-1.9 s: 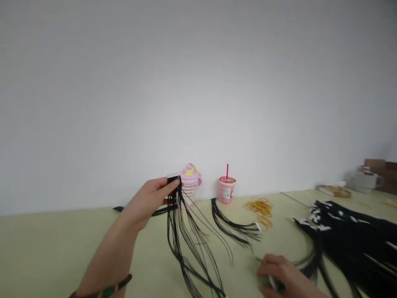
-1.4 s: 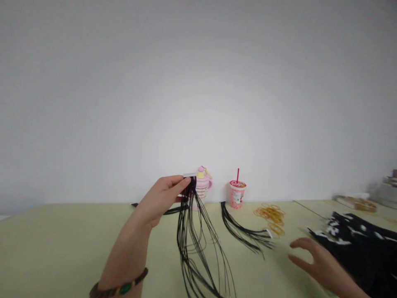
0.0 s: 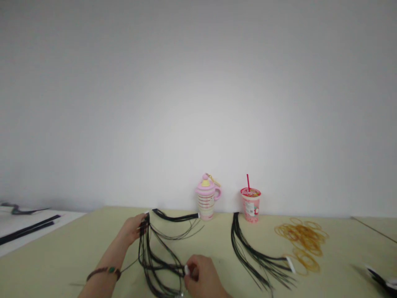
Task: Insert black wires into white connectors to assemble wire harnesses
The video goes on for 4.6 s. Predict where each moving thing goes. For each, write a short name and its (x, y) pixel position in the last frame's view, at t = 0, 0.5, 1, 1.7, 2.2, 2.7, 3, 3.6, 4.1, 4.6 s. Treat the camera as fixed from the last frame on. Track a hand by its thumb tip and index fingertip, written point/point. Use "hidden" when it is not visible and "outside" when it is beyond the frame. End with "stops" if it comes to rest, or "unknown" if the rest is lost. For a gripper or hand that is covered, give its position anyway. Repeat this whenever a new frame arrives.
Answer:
black wire harness with white connectors and loose wire ends: (146, 233) (149, 248) (180, 260) (165, 202) (169, 196) (173, 207) (180, 214) (179, 211) (183, 213) (185, 211)
right hand: (191, 278)/(187, 274) (198, 247)/(201, 257) (184, 217)/(189, 222) (182, 224)/(189, 238) unknown

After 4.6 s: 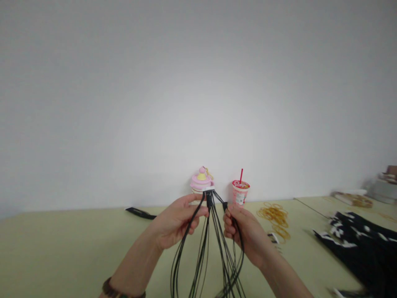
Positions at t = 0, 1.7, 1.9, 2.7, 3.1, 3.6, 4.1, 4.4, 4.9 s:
black wire harness with white connectors and loose wire ends: (210, 209) (149, 202) (157, 201) (128, 195) (169, 211) (203, 222) (218, 221) (219, 215) (223, 213)
left hand: (209, 208)/(211, 202) (162, 194)/(159, 194) unknown
right hand: (227, 206)/(230, 217) (228, 222)/(227, 242) (230, 217)/(229, 232) (241, 212)/(235, 206) (226, 225)/(222, 220) (222, 219)/(217, 215) (220, 214)/(215, 212) (227, 207)/(225, 205) (232, 202)/(230, 206)

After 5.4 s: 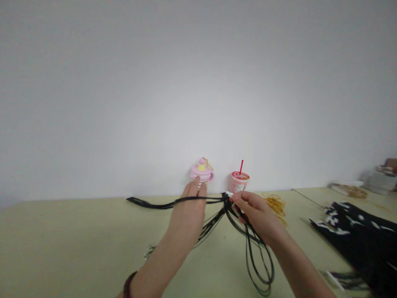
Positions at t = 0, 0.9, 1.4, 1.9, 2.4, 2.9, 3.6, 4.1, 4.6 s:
black wire harness with white connectors and loose wire ends: (226, 207) (219, 217) (224, 210) (213, 212) (219, 212) (214, 220) (208, 217) (207, 221) (205, 217)
left hand: (198, 199)/(206, 186) (212, 219)/(221, 225) (190, 186)/(195, 190) (228, 213)/(247, 188) (217, 192)/(219, 218) (222, 218)/(224, 224) (218, 208)/(217, 196) (219, 210)/(220, 214) (217, 203)/(215, 213)
right hand: (231, 195)/(232, 205) (231, 197)/(230, 206) (234, 191)/(233, 198) (223, 202)/(224, 213) (228, 196)/(227, 207) (225, 197)/(226, 207) (225, 199)/(224, 205) (221, 207)/(221, 214) (221, 207)/(222, 207)

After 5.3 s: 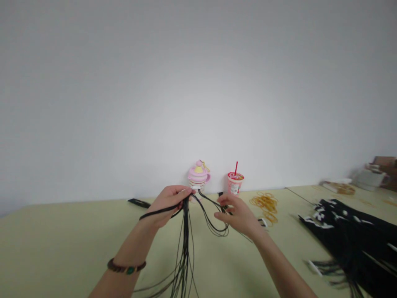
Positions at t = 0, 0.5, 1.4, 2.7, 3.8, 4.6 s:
black wire harness with white connectors and loose wire ends: (187, 206) (202, 209) (202, 212) (194, 224) (197, 229) (197, 229)
left hand: (194, 189)/(198, 194) (206, 195)/(210, 199) (206, 198)/(213, 201) (204, 193)/(201, 206) (207, 196)/(207, 207) (206, 195)/(207, 206)
right hand: (215, 214)/(218, 204) (208, 211)/(207, 218) (212, 219)/(212, 223) (227, 206)/(226, 221) (215, 212)/(213, 224) (214, 211)/(213, 224)

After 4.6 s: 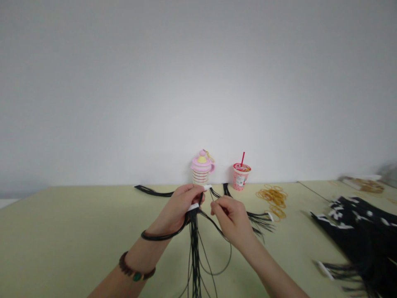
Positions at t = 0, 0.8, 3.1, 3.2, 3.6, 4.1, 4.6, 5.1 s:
black wire harness with white connectors and loose wire ends: (194, 221) (197, 225) (204, 217) (203, 216) (197, 207) (200, 208) stops
left hand: (206, 186)/(207, 198) (213, 194)/(213, 201) unknown
right hand: (214, 203)/(212, 217) (216, 201)/(217, 215) (211, 205)/(213, 207) (209, 208)/(211, 212) (203, 219)/(204, 221) (210, 209)/(208, 215) (216, 208)/(214, 214) (222, 212)/(222, 216)

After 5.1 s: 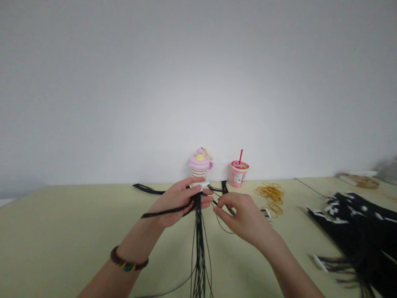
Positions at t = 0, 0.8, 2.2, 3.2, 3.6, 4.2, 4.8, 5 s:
black wire harness with white connectors and loose wire ends: (198, 204) (202, 206) (194, 210) (197, 211) (199, 213) (190, 200) (188, 194) (193, 195)
left hand: (205, 188)/(206, 182) (208, 188)/(211, 180) (202, 183)/(202, 194) (208, 186)/(207, 196) (209, 187)/(208, 197) (197, 178)/(197, 186) (191, 173)/(194, 179) (198, 178)/(200, 181)
right hand: (218, 208)/(218, 213) (209, 204)/(208, 210) (211, 202)/(210, 210) (213, 199)/(211, 211) (214, 200)/(211, 211) (225, 191)/(219, 188) (219, 195)/(219, 193) (213, 202)/(209, 202)

